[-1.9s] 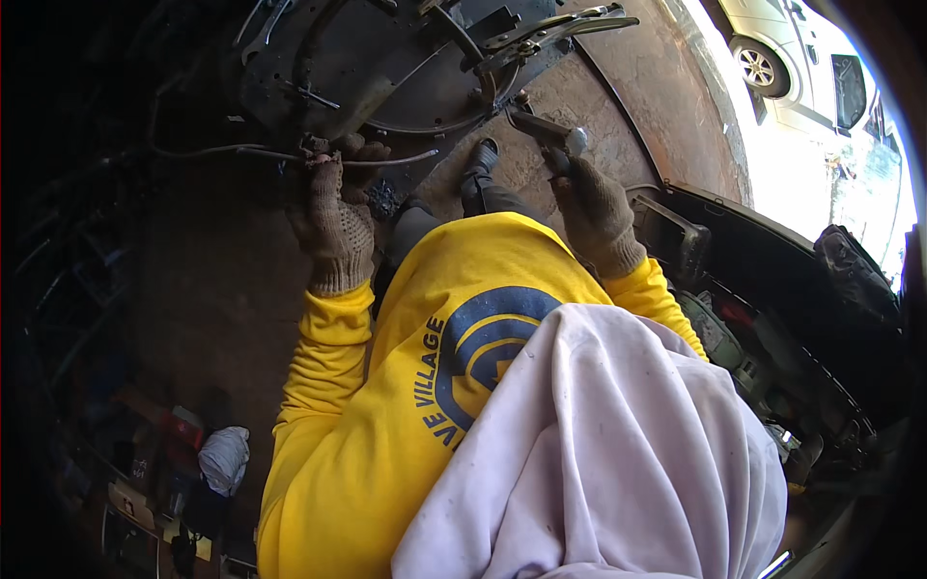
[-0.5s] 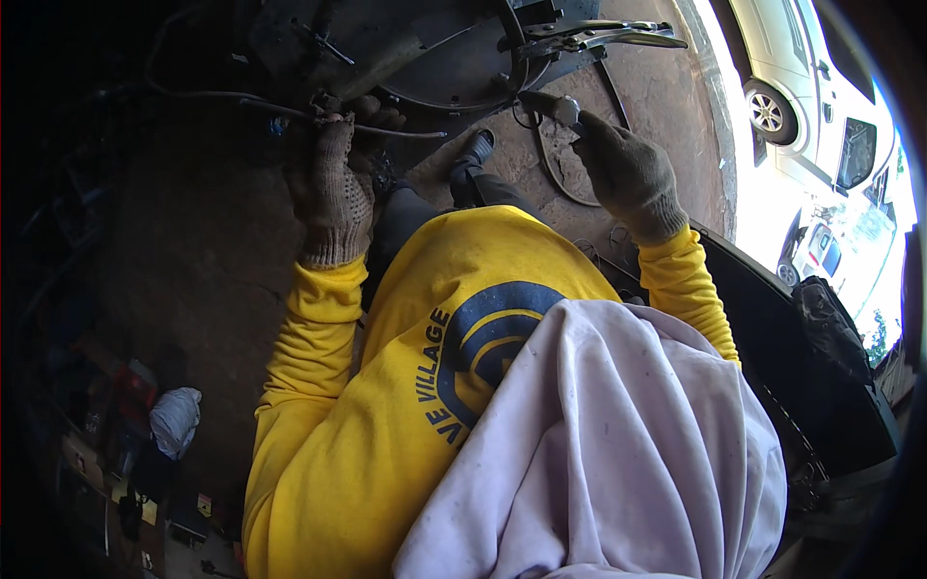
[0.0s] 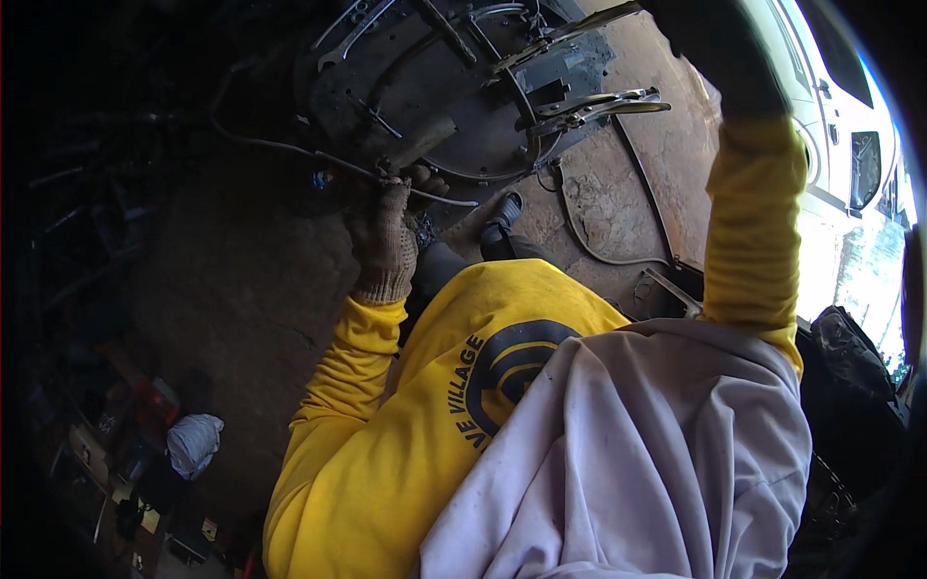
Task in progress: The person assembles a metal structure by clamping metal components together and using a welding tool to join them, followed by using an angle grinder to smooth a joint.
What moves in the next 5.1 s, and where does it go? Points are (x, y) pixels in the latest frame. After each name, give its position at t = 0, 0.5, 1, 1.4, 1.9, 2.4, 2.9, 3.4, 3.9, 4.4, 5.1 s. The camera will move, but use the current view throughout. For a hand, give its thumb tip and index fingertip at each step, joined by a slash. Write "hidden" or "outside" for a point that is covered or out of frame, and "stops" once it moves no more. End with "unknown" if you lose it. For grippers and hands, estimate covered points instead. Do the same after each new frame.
curved thin metal rod: (394, 184) (392, 194) (417, 174) (434, 158) (418, 156) (427, 156) (443, 149) (441, 149) (442, 150) (437, 153) (433, 151)
left hand: (401, 184)/(397, 162) (402, 192)/(398, 176) (414, 172)/(414, 153) (425, 156)/(423, 138) (396, 149)/(402, 133) (408, 145)/(415, 132) (451, 145)/(447, 143) (457, 149)/(458, 150) (450, 148)/(455, 149) (435, 138)/(422, 141) (426, 146)/(419, 131)
right hand: outside outside outside (577, 280)/(575, 269) (503, 219)/(491, 210) (482, 206)/(464, 207) (505, 181)/(476, 193) (504, 178)/(474, 194) (501, 187)/(474, 194) (460, 222)/(446, 221) (447, 216)/(438, 216)

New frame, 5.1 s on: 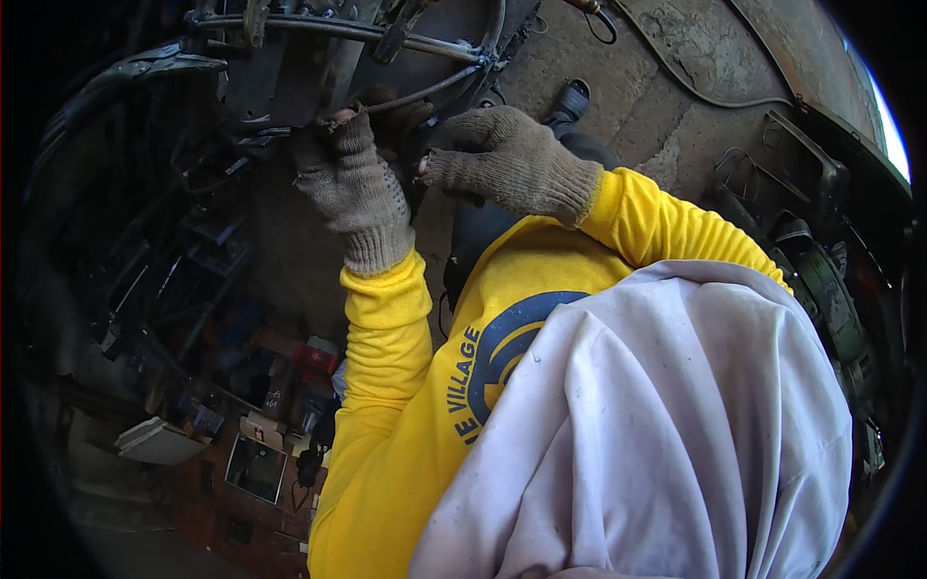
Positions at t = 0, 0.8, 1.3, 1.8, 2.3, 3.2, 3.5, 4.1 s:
curved thin metal rod: (365, 110) (367, 93) (366, 93) (366, 90) (364, 91) (375, 85) (371, 85) (392, 78)
left hand: (349, 115)/(337, 101) (384, 93)/(375, 84) (380, 91)/(367, 74) (377, 101)/(359, 72) (388, 93)/(373, 75) (413, 80)/(391, 71) (395, 79)/(390, 75) (412, 75)/(411, 86)
right hand: (420, 173)/(429, 162) (413, 159)/(427, 141) (414, 156)/(425, 131) (412, 156)/(426, 132) (416, 149)/(431, 130) (444, 146)/(454, 132) (427, 158)/(442, 136) outside

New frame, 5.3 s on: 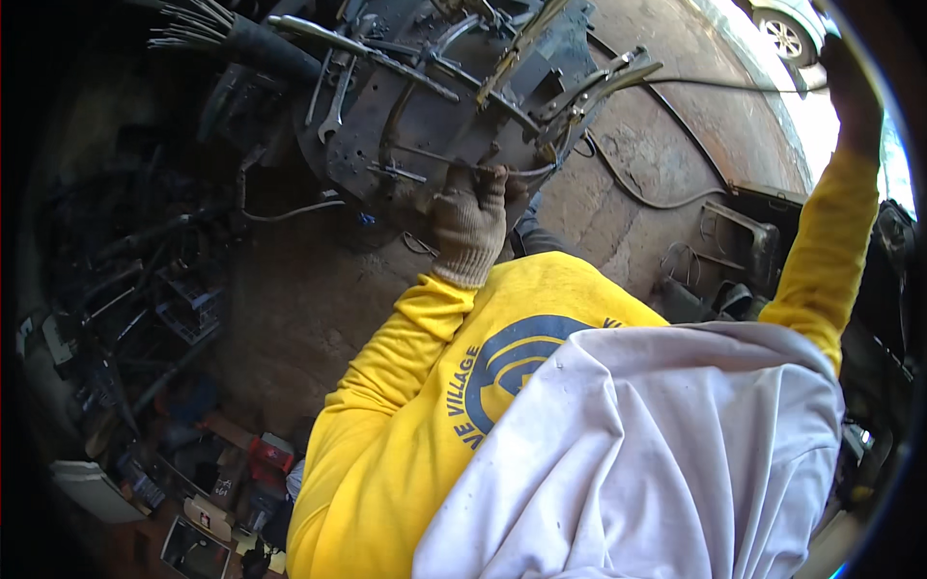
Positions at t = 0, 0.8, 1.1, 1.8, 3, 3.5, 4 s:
curved thin metal rod: (475, 166) (457, 169) stops
welding electrode holder with cable: (837, 65) (586, 230) (572, 230) (565, 230) (560, 230) (559, 228) (571, 229)
left hand: (502, 165)/(495, 174) (460, 166)/(453, 164) (452, 166)/(450, 168) (461, 169)/(450, 172) (453, 171)/(447, 168) (448, 179)/(442, 168) (453, 172)/(452, 168)

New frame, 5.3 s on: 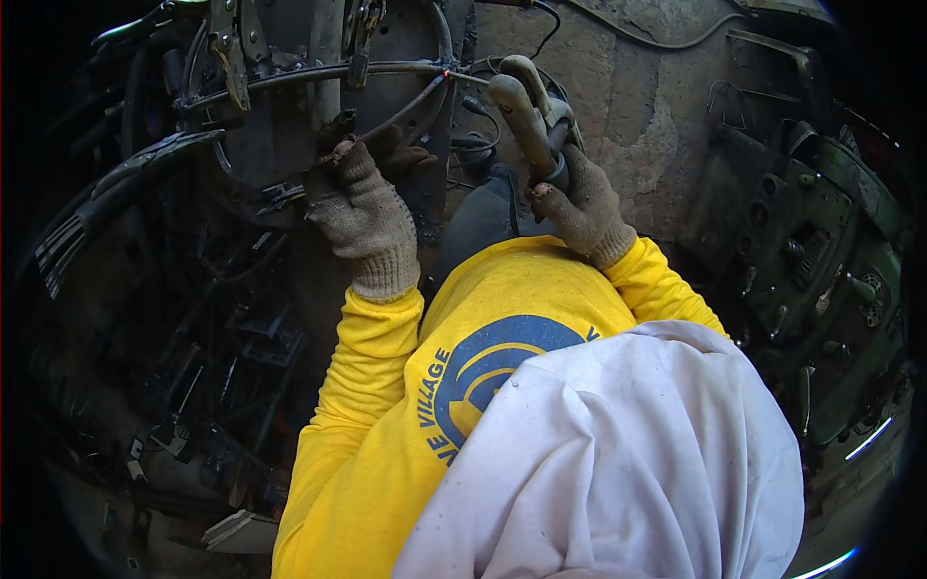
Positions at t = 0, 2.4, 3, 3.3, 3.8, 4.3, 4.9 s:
curved thin metal rod: (352, 142) (366, 136) (380, 99) (363, 91) (359, 86) (356, 77) (337, 90)
welding electrode holder with cable: (536, 124) (591, 103) (588, 78) (376, 81) (336, 86) (344, 86) (347, 84)
left hand: (345, 145)/(354, 148) (366, 143)/(364, 127) (412, 87)/(413, 87) (405, 81)/(400, 73) (408, 86)/(400, 82) (438, 83)/(409, 66) (433, 96)/(409, 72)
right hand: (530, 192)/(534, 152) (569, 172)/(574, 134) (581, 184)/(575, 125) (459, 183)/(452, 127) (421, 149)/(416, 101) (432, 149)/(423, 94) (438, 145)/(425, 85)

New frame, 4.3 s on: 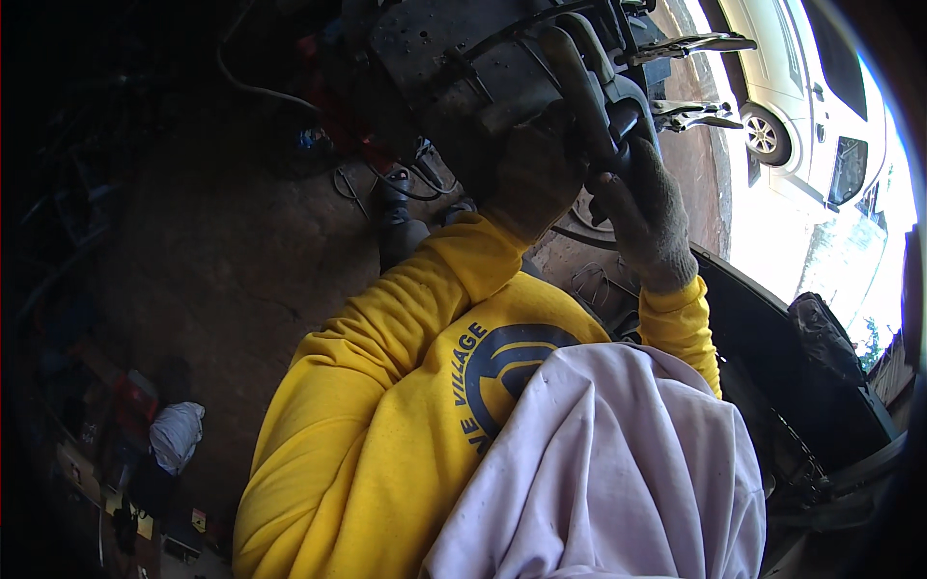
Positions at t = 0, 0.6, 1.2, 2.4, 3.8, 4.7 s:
curved thin metal rod: (555, 84) (550, 77) hidden (547, 58) (561, 84) (571, 95)
welding electrode holder with cable: (591, 96) (585, 93) (584, 88) (581, 69) (597, 99) (626, 90)
left hand: (589, 146)/(587, 120) (598, 153)/(596, 127) (595, 139)/(587, 117) (595, 128)/(589, 114) (610, 154)/(607, 136) (619, 152)/(611, 140)
right hand: (598, 179)/(603, 148) (595, 179)/(603, 145) (595, 179)/(604, 128) (593, 151)/(600, 116) (604, 182)/(611, 151) (617, 179)/(626, 131)

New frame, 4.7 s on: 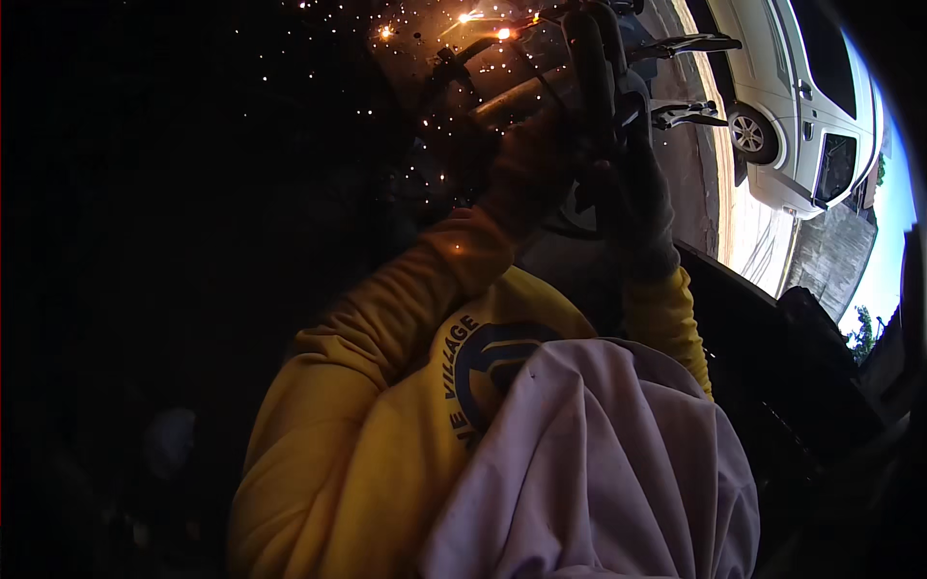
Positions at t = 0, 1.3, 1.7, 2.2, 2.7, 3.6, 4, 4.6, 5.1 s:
curved thin metal rod: (547, 87) (489, 92) (492, 100) stops
welding electrode holder with cable: (600, 80) (735, 184) (776, 157) (835, 66) hidden hidden hidden hidden hidden
left hand: (594, 140)/(588, 129) (497, 82)/(490, 72) (490, 80)/(466, 77) (520, 103)/(508, 75) (490, 117)/(448, 100) (537, 293)/(521, 288) (530, 238)/(516, 234) (485, 270)/(481, 268) (523, 246)/(512, 248)
right hand: (592, 165)/(601, 119) (719, 213)/(711, 196) (764, 177)/(752, 164) (828, 64)/(819, 49) unknown

